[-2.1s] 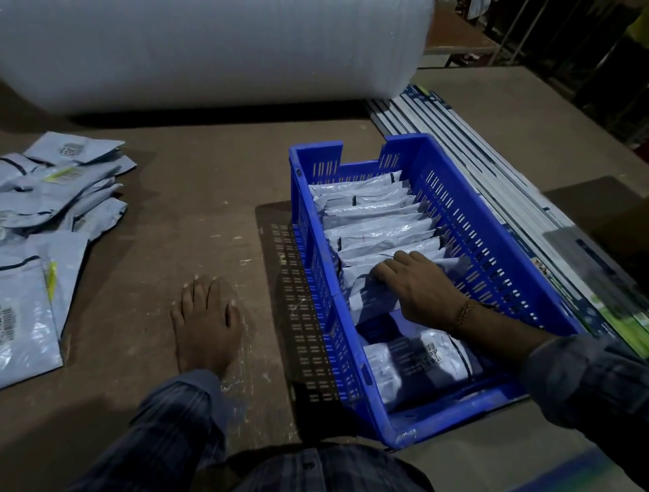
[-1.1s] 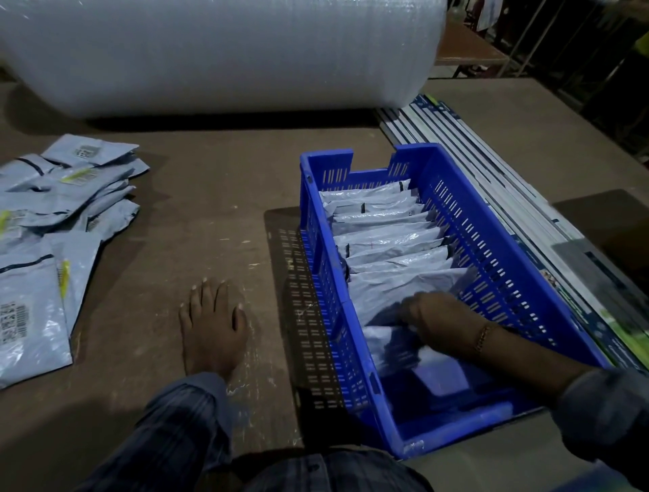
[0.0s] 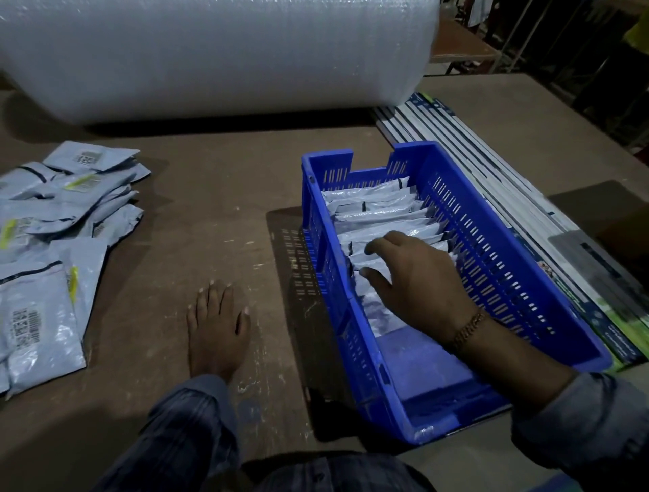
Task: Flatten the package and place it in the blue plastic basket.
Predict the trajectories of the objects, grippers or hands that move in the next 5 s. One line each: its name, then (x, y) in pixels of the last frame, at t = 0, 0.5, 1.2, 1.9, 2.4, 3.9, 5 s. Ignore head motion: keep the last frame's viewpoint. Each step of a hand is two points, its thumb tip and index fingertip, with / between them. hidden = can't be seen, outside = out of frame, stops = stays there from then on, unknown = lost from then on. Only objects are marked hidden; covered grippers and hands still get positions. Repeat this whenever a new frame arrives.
white barcoded mailer with black stripe: (36, 325) (36, 325) (36, 325) (67, 323) (143, 365) (150, 387) (152, 389)
left hand: (242, 312)/(227, 290) (189, 357)/(192, 324) (69, 429)/(78, 384) outside outside (120, 383)/(121, 346) (132, 395)/(127, 354)
right hand: (363, 269)/(368, 250) (232, 319)/(236, 296) (99, 326)/(108, 317) (82, 355)/(98, 335) (140, 393)/(155, 377) (159, 375)/(166, 344) (158, 376)/(166, 344)

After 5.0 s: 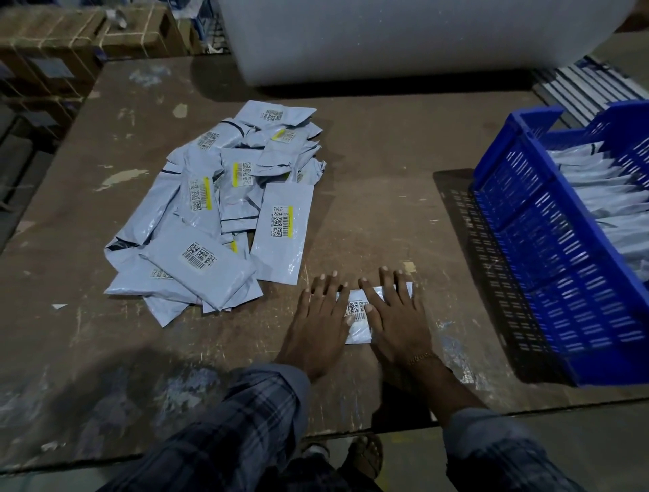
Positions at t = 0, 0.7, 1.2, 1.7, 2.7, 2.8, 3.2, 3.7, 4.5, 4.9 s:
white barcoded mailer with black stripe: (360, 314) (355, 315) (353, 318) (352, 318) (373, 324) (383, 323) (423, 332) (579, 234) outside (638, 264)
left hand: (348, 316)/(340, 283) (341, 311)/(340, 280) (338, 312)/(342, 282) (336, 310)/(332, 279) (330, 308)/(319, 279) (333, 307)/(322, 282) (366, 297)/(357, 277) (386, 299)/(368, 273) (428, 274)/(386, 254) (431, 276)/(389, 255)
right hand: (372, 303)/(369, 279) (373, 313)/(372, 287) (373, 317)/(375, 289) (371, 323)/(372, 294) (385, 333)/(392, 307) (410, 337)/(413, 314) (405, 319)/(404, 294) (544, 240)/(553, 217) outside (625, 257)/(604, 248)

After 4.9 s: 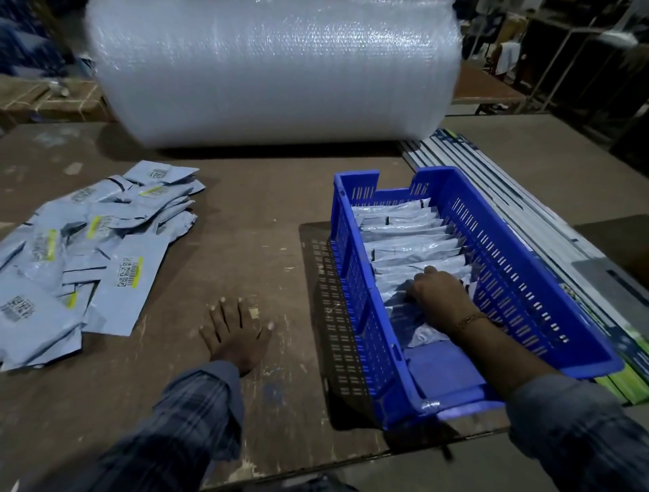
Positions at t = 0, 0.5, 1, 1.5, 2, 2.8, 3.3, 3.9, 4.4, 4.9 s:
white barcoded mailer with black stripe: (421, 302) (421, 296) (417, 304) (418, 306) (441, 311) stops
white mailer with yellow-marked barcode: (128, 278) (128, 278) (128, 278) (128, 278) (128, 278) (128, 278) (170, 310) (169, 372) (172, 383) (177, 380)
left hand: (271, 321)/(239, 302) (271, 322)/(239, 301) (271, 322)/(240, 301) (268, 324)/(241, 302) (189, 359)/(191, 331) (79, 393)/(88, 361) (75, 395)/(85, 360) (75, 398)/(90, 364) (156, 380)/(164, 345) (162, 380)/(172, 348)
right hand: (422, 297)/(410, 289) (431, 306)/(422, 300) (420, 309)/(417, 286) (420, 302)/(422, 280) (311, 262)/(320, 254) (140, 335)/(142, 316) (153, 347)/(160, 344) (159, 380)/(168, 343) (181, 383)/(193, 346) (193, 369)/(192, 336)

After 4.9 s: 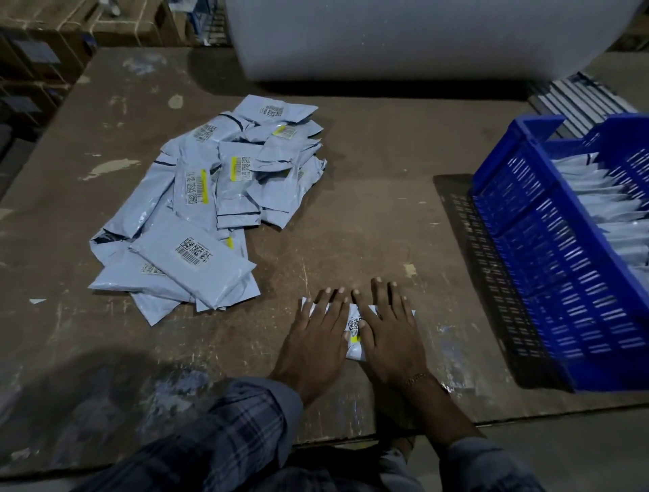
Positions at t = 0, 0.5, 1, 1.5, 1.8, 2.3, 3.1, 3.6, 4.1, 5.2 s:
white mailer with yellow-marked barcode: (355, 331) (355, 331) (356, 332) (359, 331) (359, 334) (357, 333) (355, 334) (353, 332) (365, 337) outside
left hand: (344, 329)/(340, 300) (344, 330)/(342, 297) (345, 326)/(342, 293) (347, 336)/(346, 304) (352, 339)/(347, 302) (346, 332)/(350, 300) (343, 322)/(339, 287) (339, 324)/(338, 289) (328, 308)/(327, 285) (462, 276)/(423, 248)
right hand: (367, 321)/(363, 289) (368, 327)/(366, 300) (371, 336)/(369, 307) (374, 334)/(370, 305) (375, 347)/(372, 317) (375, 322)/(379, 293) (372, 330)/(377, 300) (369, 329)/(376, 300) (371, 338)/(377, 324) outside

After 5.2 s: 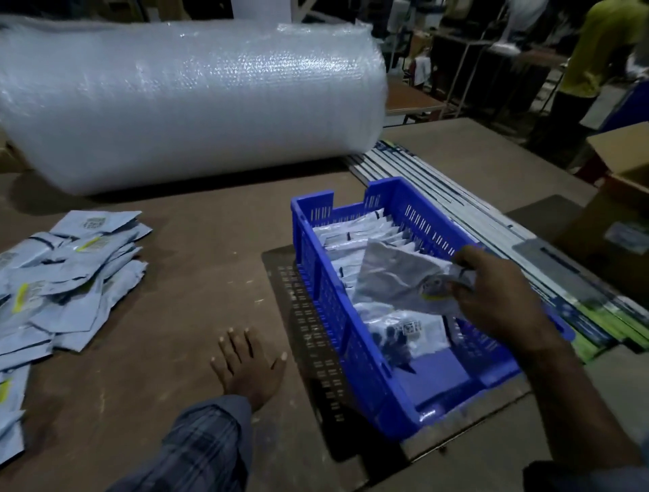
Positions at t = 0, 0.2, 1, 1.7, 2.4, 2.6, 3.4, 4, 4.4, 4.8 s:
white mailer with yellow-marked barcode: (416, 281) (426, 324) (411, 335) (403, 321) (398, 314) (398, 315) (392, 318) (392, 318) hidden hidden
left hand: (283, 350)/(247, 330) (284, 351)/(246, 329) (287, 353)/(249, 329) (289, 353)/(250, 329) (288, 351)/(248, 328) (287, 351)/(248, 328) (210, 387)/(196, 364) (105, 452)/(107, 410) outside/(20, 474) outside
right hand: (451, 292)/(453, 278) (444, 326)/(441, 310) (408, 328)/(390, 312) (397, 318)/(389, 308) (415, 314)/(397, 286) (414, 316)/(398, 282) (312, 300)/(322, 267) (115, 370)/(125, 341) (2, 419)/(21, 401) outside

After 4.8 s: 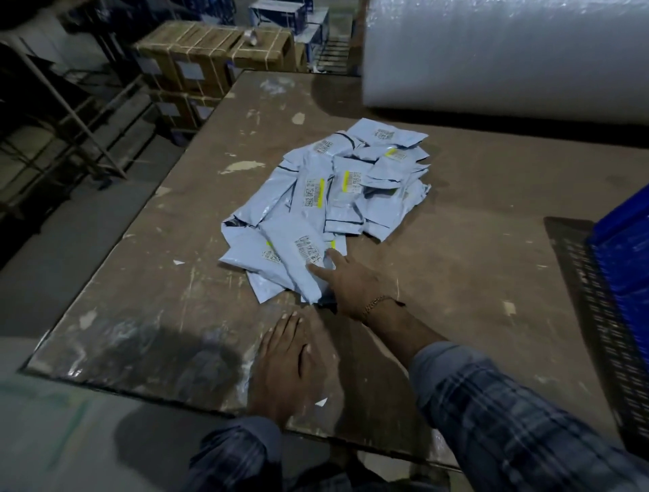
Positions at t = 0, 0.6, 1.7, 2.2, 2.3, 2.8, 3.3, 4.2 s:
white mailer with plain barcode label: (302, 252) (437, 341) (413, 357) (413, 355) (410, 355) (412, 355) (409, 352) (408, 358)
left hand: (303, 348)/(301, 321) (302, 349)/(297, 324) (396, 351)/(391, 318) (395, 352)/(396, 322) (394, 352)/(396, 322) (394, 354)/(399, 321) (397, 353)/(397, 323) (400, 340)/(386, 310)
right hand: (336, 301)/(314, 262) (410, 393)/(419, 352) (425, 365)/(433, 331) (422, 362)/(430, 330) (423, 362)/(430, 330) (421, 361)/(428, 328) (425, 341)/(427, 314) (432, 355)/(429, 328)

